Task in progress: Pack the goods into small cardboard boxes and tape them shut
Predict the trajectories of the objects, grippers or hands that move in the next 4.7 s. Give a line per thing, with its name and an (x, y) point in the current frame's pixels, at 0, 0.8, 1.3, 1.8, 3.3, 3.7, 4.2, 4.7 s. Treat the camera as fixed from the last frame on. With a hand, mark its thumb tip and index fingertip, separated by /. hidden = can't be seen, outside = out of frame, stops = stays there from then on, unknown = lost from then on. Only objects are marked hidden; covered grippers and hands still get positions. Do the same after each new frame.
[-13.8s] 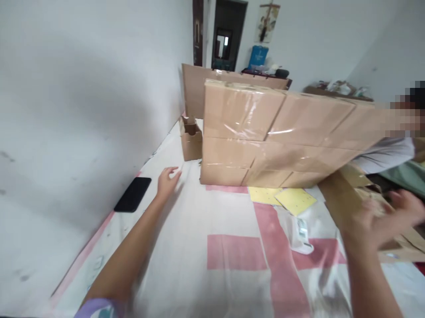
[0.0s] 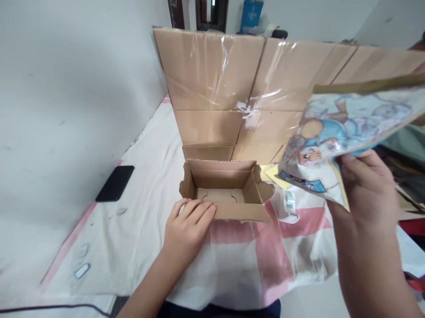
blue cartoon snack bag: (339, 137) (223, 194) (223, 194) (223, 194) hidden hidden hidden hidden
left hand: (205, 211)/(215, 209) (207, 220)/(205, 204) (198, 197)/(196, 175) (211, 205)/(203, 197) (292, 223)/(288, 218) (304, 214)/(291, 214) (316, 216)/(296, 217) (305, 235)/(297, 236)
right hand: (334, 159)/(340, 155) (240, 177)/(231, 171) (272, 184)/(259, 175) (268, 201)/(259, 184) (297, 188)/(285, 187) (301, 188)/(290, 188) stops

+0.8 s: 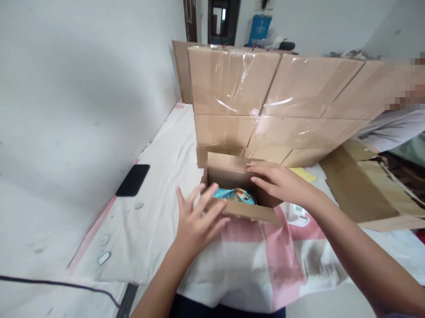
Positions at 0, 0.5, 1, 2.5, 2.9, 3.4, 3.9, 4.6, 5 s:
white tape dispenser: (299, 215) (299, 215) (299, 215) (301, 208) (306, 209) (305, 208) stops
strip of clear tape: hidden hidden hidden hidden hidden hidden (307, 231) (302, 239) (279, 238)
left hand: (223, 215)/(223, 199) (214, 194)/(212, 173) (225, 202)/(218, 194) (303, 225)/(299, 220) (315, 216)/(301, 216) (328, 219)/(307, 218) (315, 238)/(307, 239) (293, 237)/(292, 237) (269, 236)/(270, 232)
right hand: (254, 176)/(245, 171) (285, 184)/(271, 176) (281, 199)/(271, 184) (308, 191)/(295, 190) (311, 191)/(300, 191) (310, 190)/(300, 192) (309, 191)/(299, 192) (315, 239)/(305, 228) (287, 240)/(282, 245)

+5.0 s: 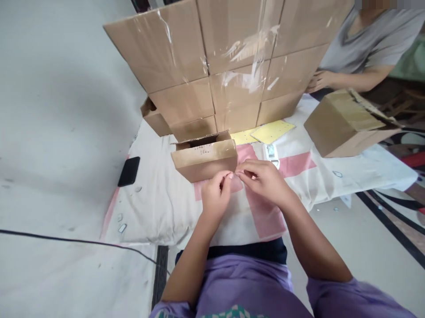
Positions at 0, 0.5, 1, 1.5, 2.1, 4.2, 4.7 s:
small cardboard box with handwriting: (206, 157) (207, 157) (211, 155) (212, 157) (214, 155) hidden (302, 118)
strip of clear tape: (235, 175) (213, 153) (207, 143) (206, 147) (207, 146) hidden hidden
left hand: (229, 176)/(232, 174) (202, 154)/(203, 144) (210, 162)/(202, 146) (210, 162)/(202, 147) (210, 162)/(202, 147) (198, 176)/(197, 176) (169, 130)/(144, 126)
right hand: (237, 173)/(235, 178) (216, 146)/(219, 150) (213, 139)/(218, 141) (213, 152)/(219, 147) (215, 147)/(222, 142) unknown

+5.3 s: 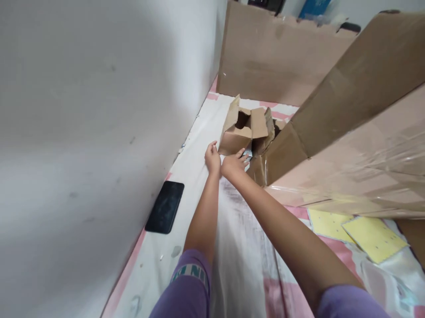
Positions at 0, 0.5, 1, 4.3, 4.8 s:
small cardboard box with notched flaps: (239, 131) (244, 127) (236, 125) outside outside
left hand: (215, 145)/(217, 140) (223, 153)/(221, 139) (220, 146)/(219, 139) (282, 281)/(276, 289) (279, 285)/(270, 292)
right hand: (224, 154)/(230, 151) (241, 147)/(248, 143) (237, 152)/(248, 145) unknown

